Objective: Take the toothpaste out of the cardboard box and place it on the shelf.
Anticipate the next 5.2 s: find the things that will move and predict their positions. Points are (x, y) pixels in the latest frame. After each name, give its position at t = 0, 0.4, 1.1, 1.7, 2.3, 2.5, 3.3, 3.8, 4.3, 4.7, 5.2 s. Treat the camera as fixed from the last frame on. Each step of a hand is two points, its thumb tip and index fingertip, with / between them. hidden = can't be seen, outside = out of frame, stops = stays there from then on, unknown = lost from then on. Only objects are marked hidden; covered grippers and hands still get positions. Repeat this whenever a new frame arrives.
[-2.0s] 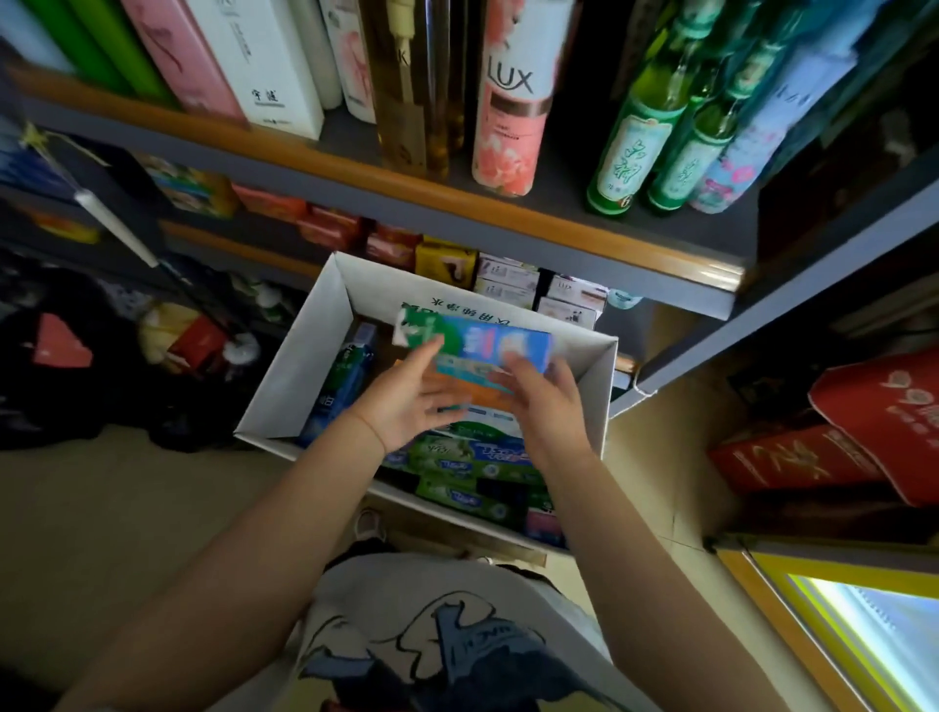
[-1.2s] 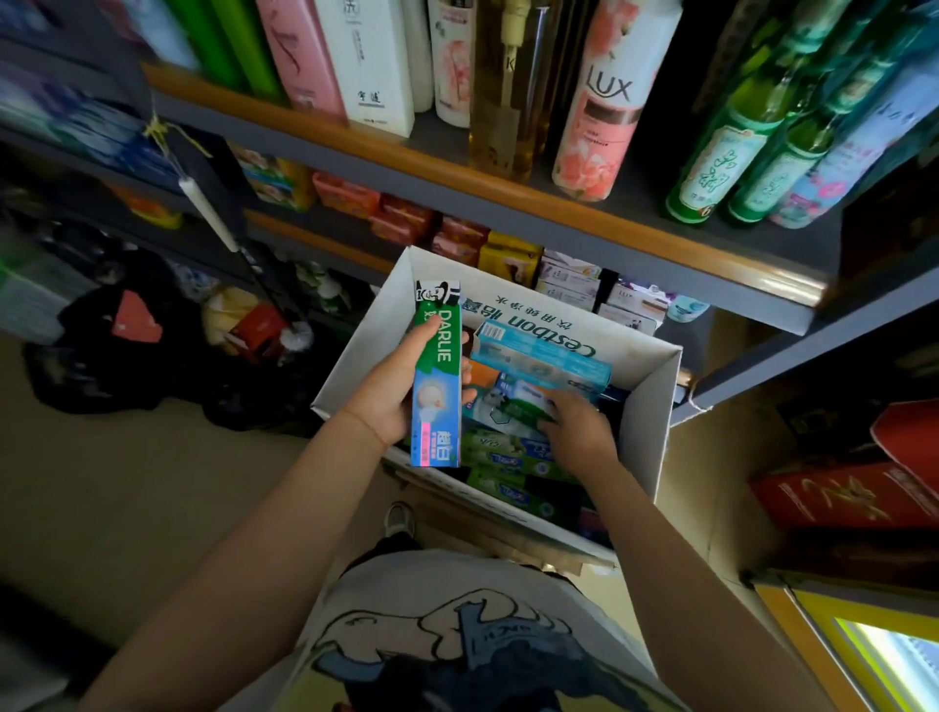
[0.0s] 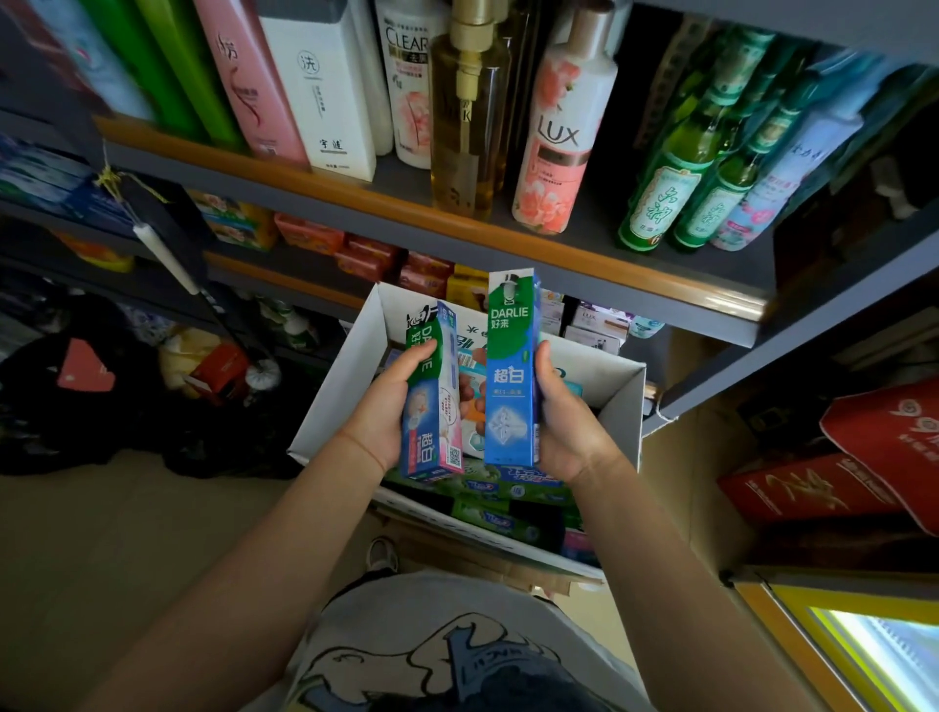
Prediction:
green and blue Darlie toothpaste box with pink label: (431, 391) (426, 383) (400, 404) (22, 417) outside outside outside outside outside outside outside
green and blue Darlie toothpaste box: (511, 368) (488, 375) (445, 400) outside outside outside outside outside outside outside outside
left hand: (444, 344)/(465, 363) (447, 342)/(467, 350) (441, 374)/(444, 365) (34, 382)/(54, 365) outside outside outside outside outside outside outside
right hand: (536, 345)/(478, 359) (474, 345)/(475, 364) (462, 360)/(442, 388) outside/(44, 407) outside outside outside outside outside outside outside

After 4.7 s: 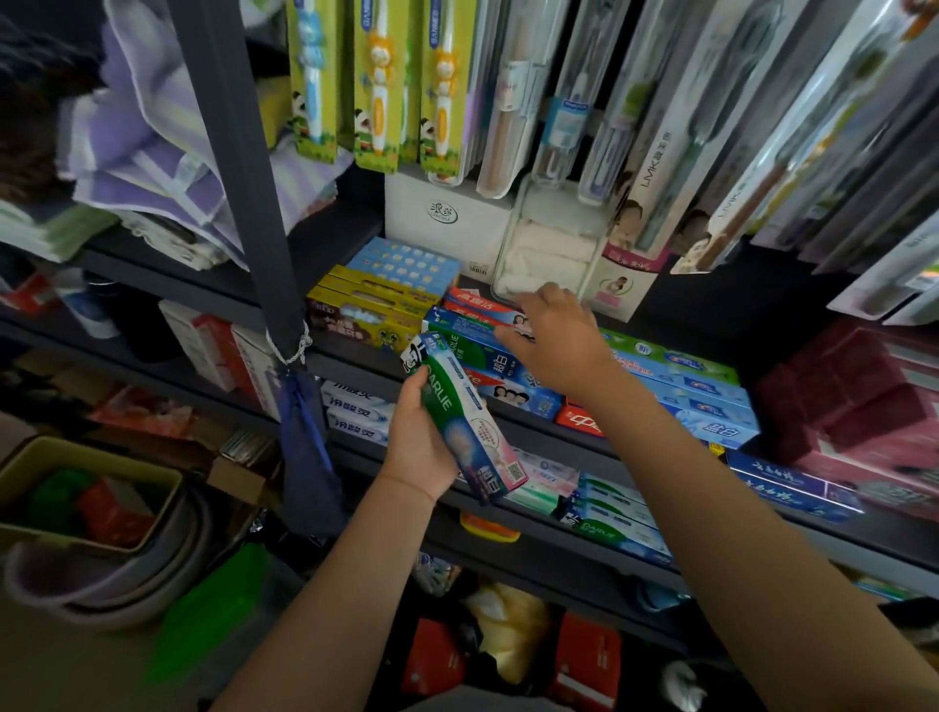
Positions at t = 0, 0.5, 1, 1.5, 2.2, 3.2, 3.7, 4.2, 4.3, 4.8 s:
green and blue Darlie toothpaste box with pink label: (464, 418) (496, 324) (505, 321) (494, 324) (496, 319) hidden hidden hidden hidden hidden
left hand: (430, 367)/(464, 363) (446, 315)/(479, 316) (476, 368)/(476, 318) (484, 378)/(476, 320) (492, 388)/(487, 334) outside outside outside outside outside
right hand: (497, 328)/(513, 305) (505, 331)/(516, 329) (514, 315)/(519, 290) (498, 371)/(517, 314) (526, 339)/(531, 317) outside outside outside outside outside

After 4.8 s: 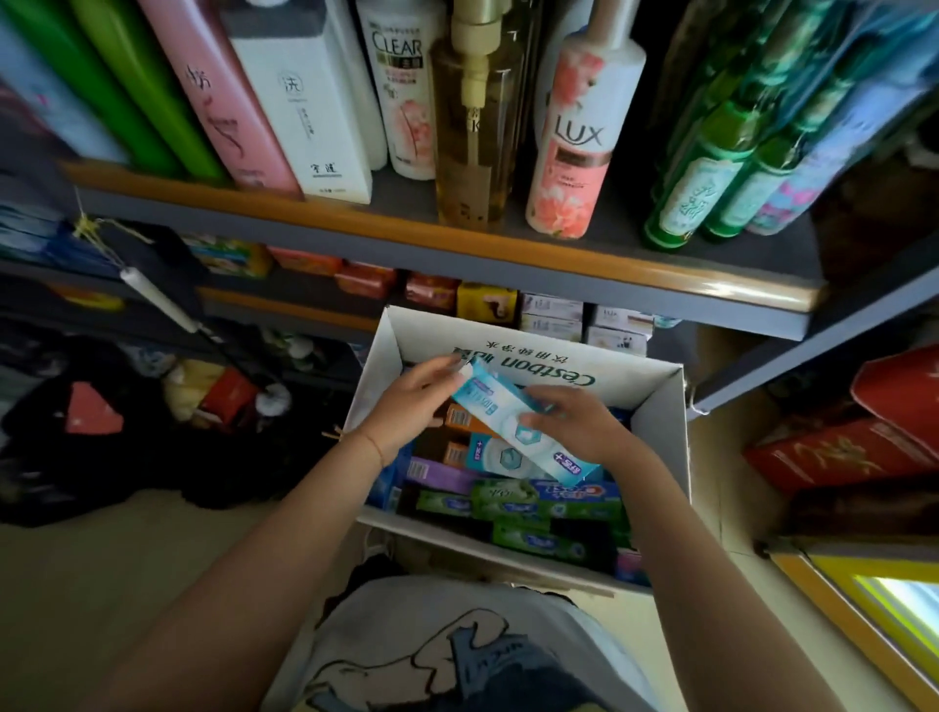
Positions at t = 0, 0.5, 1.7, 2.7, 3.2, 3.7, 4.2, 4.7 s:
teal and white toothpaste box: (521, 423) (503, 437) (401, 429) (424, 409) (446, 410) (404, 423) (233, 452) outside
teal and white toothpaste box: hidden hidden (512, 418) (529, 383) (489, 404) (429, 409) (269, 435) outside
left hand: (461, 368)/(466, 355) (428, 342)/(458, 339) (412, 369)/(458, 393) (423, 363)/(455, 376) (467, 358)/(482, 359) (436, 376)/(445, 374) (210, 397)/(265, 389) outside
right hand: (522, 413)/(520, 392) (490, 409)/(482, 416) (520, 432)/(537, 408) (541, 357)/(525, 384) (485, 382)/(480, 391) (509, 371)/(489, 379) (214, 391)/(252, 404) outside

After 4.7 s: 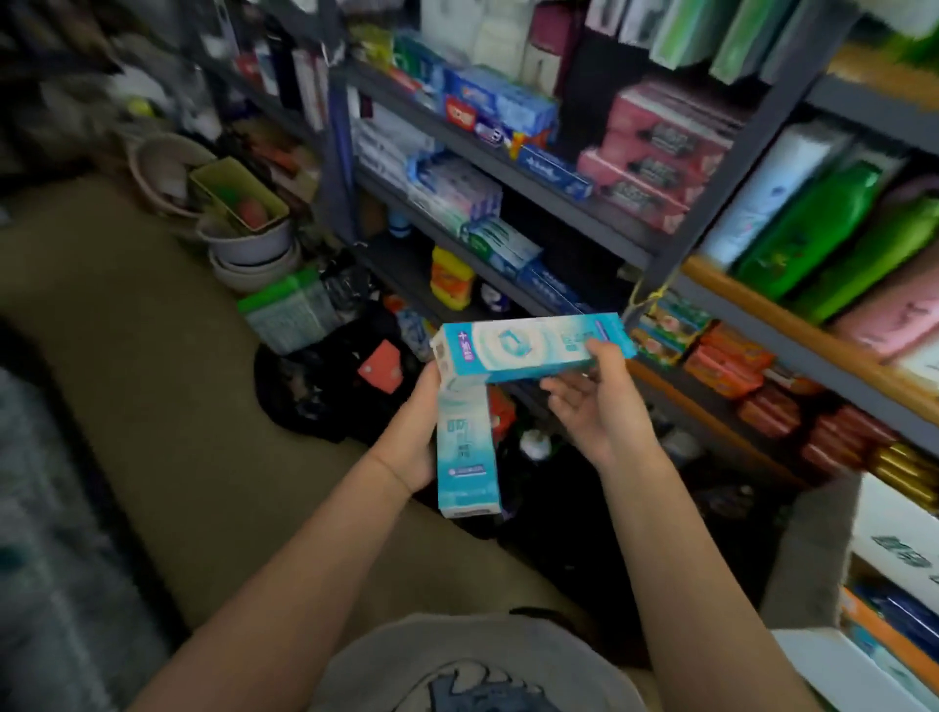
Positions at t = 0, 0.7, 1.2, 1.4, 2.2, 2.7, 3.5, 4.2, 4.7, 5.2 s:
teal and white toothpaste box: (467, 433) (342, 257) (359, 191) (349, 173) (334, 127) (377, 191) (438, 248) (446, 254) (463, 258) (478, 263)
teal and white toothpaste box: (531, 346) (391, 221) (389, 163) (379, 149) (342, 104) (396, 179) (474, 227) (502, 236) (515, 227) (517, 222)
left hand: (452, 348)/(488, 375) (320, 189)/(357, 213) (344, 136)/(366, 145) (335, 119)/(359, 132) (341, 82)/(353, 95) (388, 154)/(400, 166) (436, 228)/(437, 232) (445, 234)/(445, 238) (461, 236)/(465, 240) (475, 240)/(482, 243)
right hand: (582, 341)/(561, 351) (415, 211)/(420, 225) (425, 160)/(427, 167) (414, 139)/(416, 158) (340, 80)/(353, 120) (396, 174)/(401, 183) (470, 229)/(501, 230) (501, 243)/(535, 225) (522, 232)/(547, 223) (524, 227)/(546, 218)

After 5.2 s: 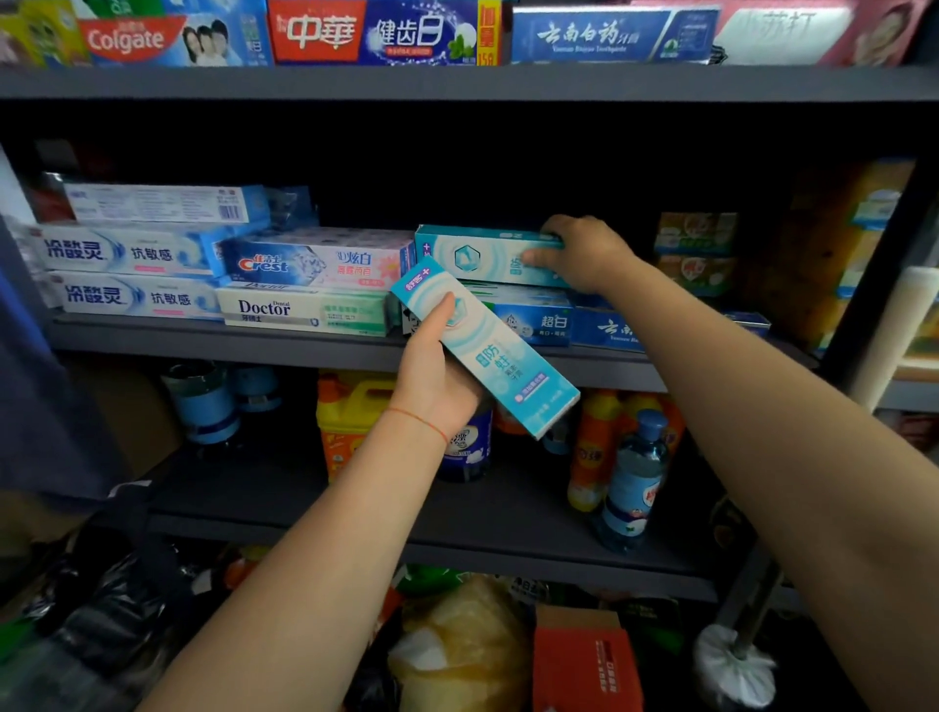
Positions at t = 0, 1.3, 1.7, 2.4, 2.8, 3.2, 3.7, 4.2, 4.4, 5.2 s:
teal and white toothpaste box: (486, 348) (511, 234) (492, 269) stops
left hand: (459, 300)/(477, 299) (484, 348)/(481, 334) (478, 358)/(479, 342) (471, 353)/(470, 355) (479, 359)/(479, 342) (681, 4)/(707, 59) unknown
right hand: (522, 253)/(541, 230) (572, 231)/(581, 216) (551, 253)/(561, 234) (571, 256)/(609, 243) (580, 287)/(601, 276) (844, 64)/(835, 101) unknown

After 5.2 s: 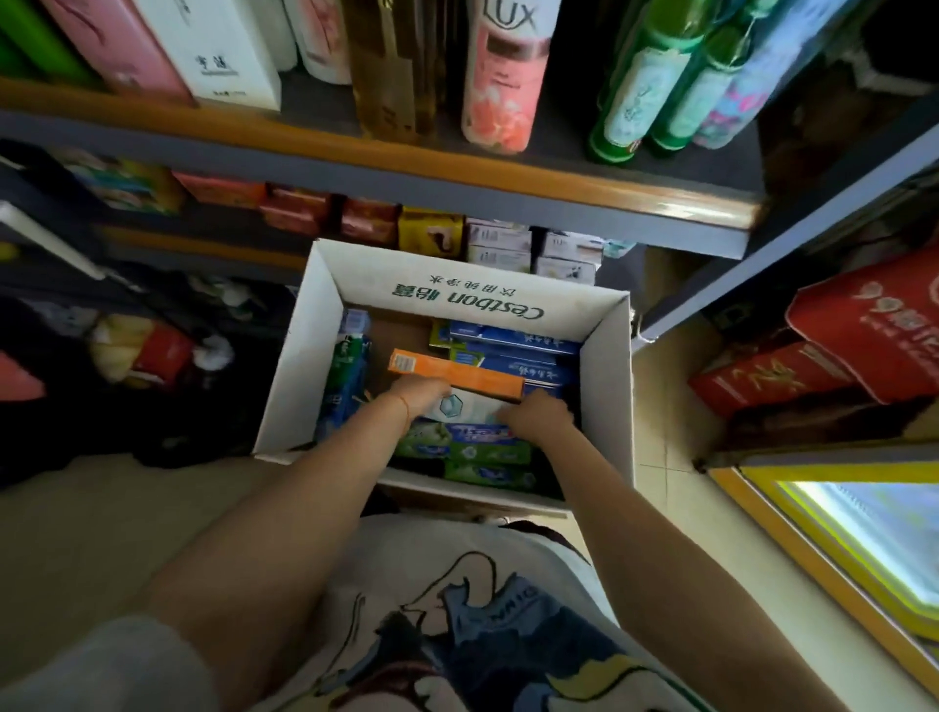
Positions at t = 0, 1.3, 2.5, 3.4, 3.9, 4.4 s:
teal and white toothpaste box: (469, 408) outside outside outside outside hidden
left hand: (448, 387)/(445, 394) outside outside outside outside outside
right hand: (496, 412)/(525, 411) outside outside outside outside outside

